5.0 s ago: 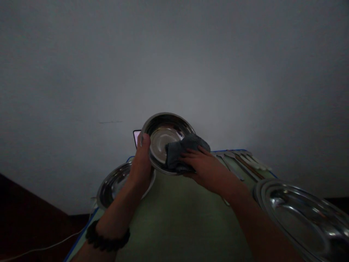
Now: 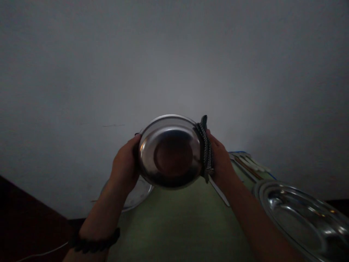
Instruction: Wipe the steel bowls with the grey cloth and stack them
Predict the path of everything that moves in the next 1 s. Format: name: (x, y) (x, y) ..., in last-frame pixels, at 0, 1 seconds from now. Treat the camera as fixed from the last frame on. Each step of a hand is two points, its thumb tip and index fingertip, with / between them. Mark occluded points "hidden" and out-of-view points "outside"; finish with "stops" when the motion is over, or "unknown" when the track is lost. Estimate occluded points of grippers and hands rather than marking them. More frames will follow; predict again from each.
steel bowl: (171, 151) (174, 162)

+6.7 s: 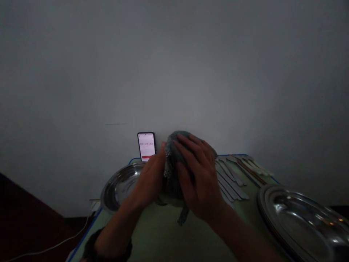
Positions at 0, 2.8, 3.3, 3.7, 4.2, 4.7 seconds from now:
steel bowl: (172, 186) (180, 150) (195, 157) (181, 148) (195, 158) (199, 160)
grey cloth: (179, 162) (178, 164) (191, 145) (175, 142) (191, 144) (177, 161)
left hand: (167, 155)/(164, 149) (163, 145)/(164, 142) (176, 139)/(176, 135) (161, 138)/(159, 135) (177, 141)/(179, 138) unknown
right hand: (179, 165)/(171, 144) (197, 195)/(198, 172) (186, 157)/(189, 142) (172, 167)/(160, 145) (184, 157)/(186, 140) (179, 182)/(168, 173)

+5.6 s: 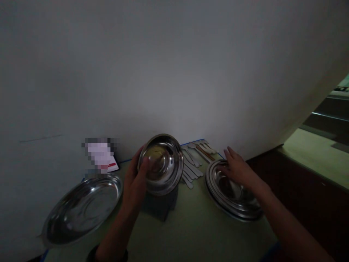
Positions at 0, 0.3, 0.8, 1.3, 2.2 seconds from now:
steel bowl: (161, 164) (175, 163) (188, 164) (206, 181) (239, 199)
stack of steel bowls: (233, 191) (234, 191) (240, 186) (222, 168) (245, 186)
left hand: (148, 155)/(146, 146) (167, 153)/(164, 145) (177, 151)/(174, 144) (180, 163)/(190, 167) (220, 174)/(208, 163)
right hand: (219, 166)/(223, 152) (227, 171)/(231, 169) (237, 161)/(240, 162) (222, 146)/(222, 149) (238, 168)/(241, 168)

